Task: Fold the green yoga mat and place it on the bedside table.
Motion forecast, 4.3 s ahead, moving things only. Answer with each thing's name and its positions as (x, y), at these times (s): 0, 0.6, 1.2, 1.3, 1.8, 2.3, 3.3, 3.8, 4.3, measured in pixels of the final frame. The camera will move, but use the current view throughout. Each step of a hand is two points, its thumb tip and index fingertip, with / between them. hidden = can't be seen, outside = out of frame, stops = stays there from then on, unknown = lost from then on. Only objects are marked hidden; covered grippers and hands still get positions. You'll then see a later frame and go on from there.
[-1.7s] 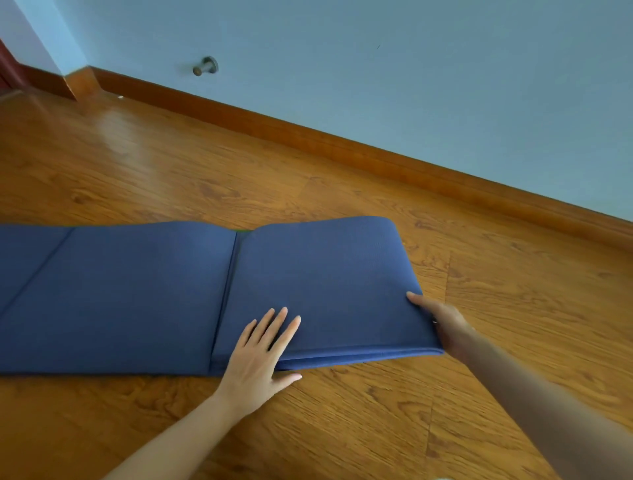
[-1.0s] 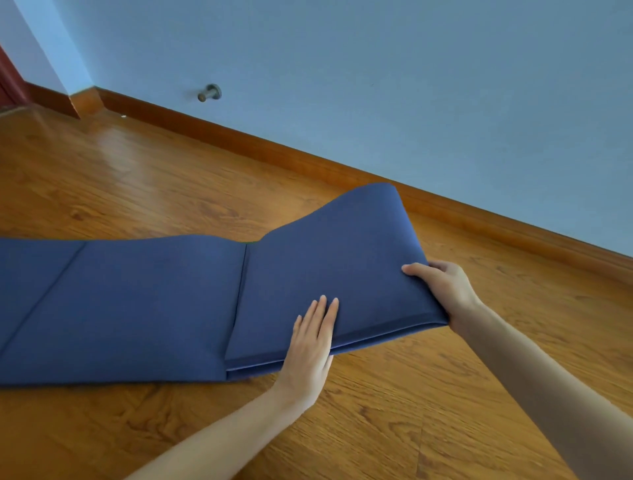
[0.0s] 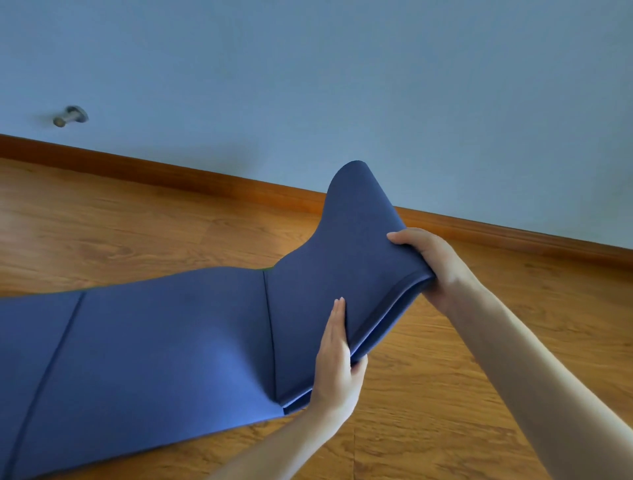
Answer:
blue and green folding yoga mat: (252, 332) (90, 348) (38, 353) (26, 362) (23, 371) (30, 362) (22, 370) (42, 368) (4, 386)
left hand: (361, 346)/(340, 297) (183, 281)/(204, 233) (53, 338)/(21, 280) (23, 367)/(9, 314) (49, 416)/(35, 385) (45, 380)/(26, 395) (65, 385)/(40, 360) (90, 388)/(64, 367) (74, 414)/(61, 391)
right hand: (387, 235)/(380, 238) (257, 234)/(255, 198) (118, 347)/(119, 291) (133, 359)/(144, 303) (166, 387)/(172, 360) (168, 385)/(164, 357) (178, 368)/(177, 345) (178, 376)/(174, 353) (180, 375)/(191, 360)

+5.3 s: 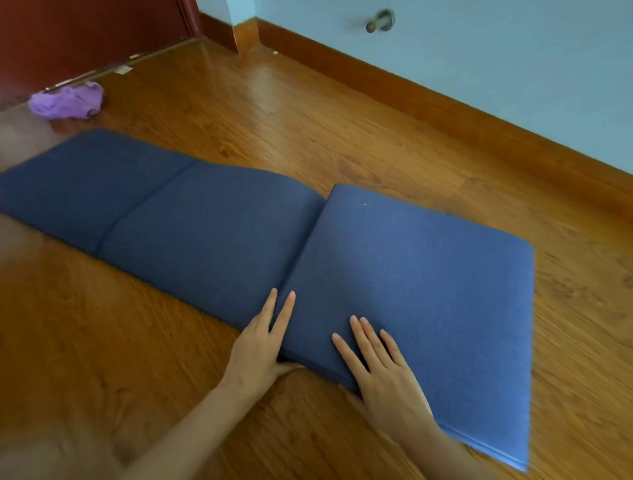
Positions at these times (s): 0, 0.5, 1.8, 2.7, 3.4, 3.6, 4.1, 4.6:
blue and green folding yoga mat: (297, 262) (295, 260) (291, 246) (130, 254) (266, 283) (287, 281) (295, 292) (297, 285)
left hand: (304, 376)/(289, 293) (300, 353)/(277, 293) (340, 244)/(343, 180) (186, 219)/(133, 103) (380, 329)/(370, 260) (389, 355)/(386, 299) (413, 392)/(413, 343) (316, 291)/(299, 266)
right hand: (344, 383)/(340, 332) (336, 348)/(338, 324) (385, 317)/(430, 241) (220, 236)/(266, 173) (489, 316)/(542, 297) (501, 334)/(540, 320) (489, 319)/(503, 282) (444, 244)/(468, 221)

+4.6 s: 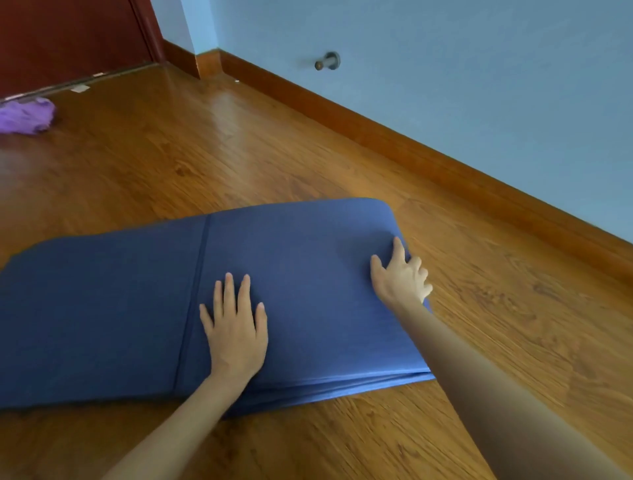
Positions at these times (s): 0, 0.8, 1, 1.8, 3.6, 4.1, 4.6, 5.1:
blue and green folding yoga mat: (242, 297) (226, 301) (227, 304) (222, 316) (236, 320) (231, 316) (233, 300) (268, 296)
left hand: (260, 302)/(245, 278) (273, 344)/(263, 298) (206, 393)/(212, 336) (143, 457)/(194, 374) outside unknown
right hand: (378, 255)/(399, 235) (363, 268)/(384, 242) (358, 281)/(370, 256) (332, 389)/(311, 346) (266, 332)/(260, 304) (273, 339)/(264, 322) (289, 345)/(280, 328) (291, 324)/(286, 299)

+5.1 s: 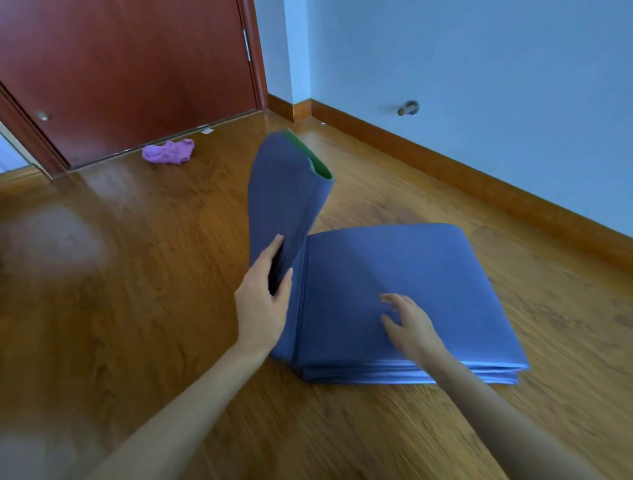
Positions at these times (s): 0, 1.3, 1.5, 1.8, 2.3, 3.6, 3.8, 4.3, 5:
blue and green folding yoga mat: (371, 287) (401, 296) (398, 297) (395, 302) (391, 302) (396, 297) (399, 294) (398, 270) (423, 309)
left hand: (288, 268)/(277, 234) (337, 293)/(327, 269) (343, 300)/(330, 273) (352, 307)/(335, 281) (355, 309)/(338, 281) (355, 406)/(381, 330) (350, 392)/(397, 329) (373, 299)/(366, 268) (394, 304)/(394, 198)
right hand: (384, 313)/(379, 295) (510, 310)/(506, 292) (473, 280)/(488, 261) (465, 290)/(483, 271) (460, 286)/(480, 268) (434, 379)/(411, 326) (443, 370)/(417, 309) (440, 336)/(424, 242) (447, 310)/(441, 213)

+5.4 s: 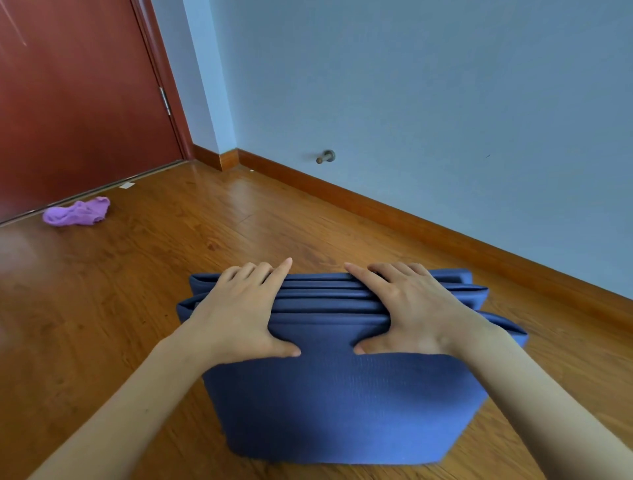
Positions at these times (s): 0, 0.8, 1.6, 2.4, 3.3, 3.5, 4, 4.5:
blue and green folding yoga mat: (341, 361) (337, 332) (333, 354) hidden hidden hidden hidden hidden
left hand: (308, 348)/(295, 250) (305, 324)/(285, 276) (275, 413)/(275, 330) unknown
right hand: (355, 351)/(342, 259) (350, 321)/(361, 286) (363, 395)/(360, 328) unknown

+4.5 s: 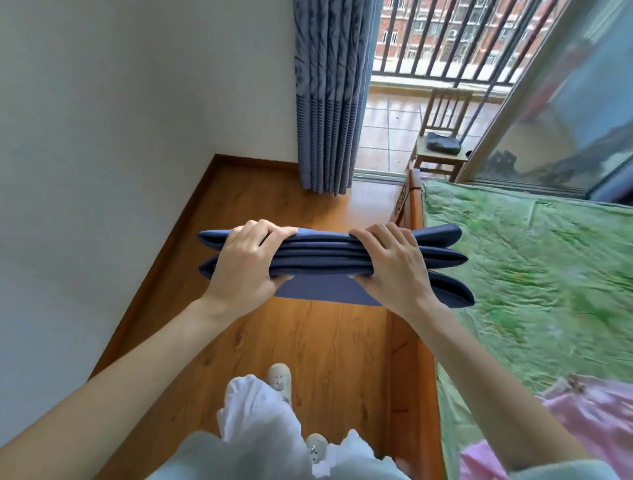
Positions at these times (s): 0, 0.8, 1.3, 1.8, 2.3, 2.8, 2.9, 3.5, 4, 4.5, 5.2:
blue and green folding yoga mat: (326, 264) (367, 131) (408, 100) (447, 75) (467, 54) (492, 49) (496, 52) (580, 59) outside outside outside
left hand: (288, 272)/(290, 229) (340, 135)/(349, 103) (385, 102)/(395, 76) (427, 78)/(438, 54) (455, 52)/(468, 36) (480, 48)/(499, 33) (484, 52)/(503, 37) (563, 59)/(593, 42) outside outside outside
right hand: (354, 267)/(355, 232) (383, 148)/(393, 117) (419, 115)/(430, 91) (457, 88)/(466, 67) (471, 66)/(486, 49) (491, 59)/(512, 44) (495, 63)/(517, 49) (575, 69)/(604, 55) outside outside outside

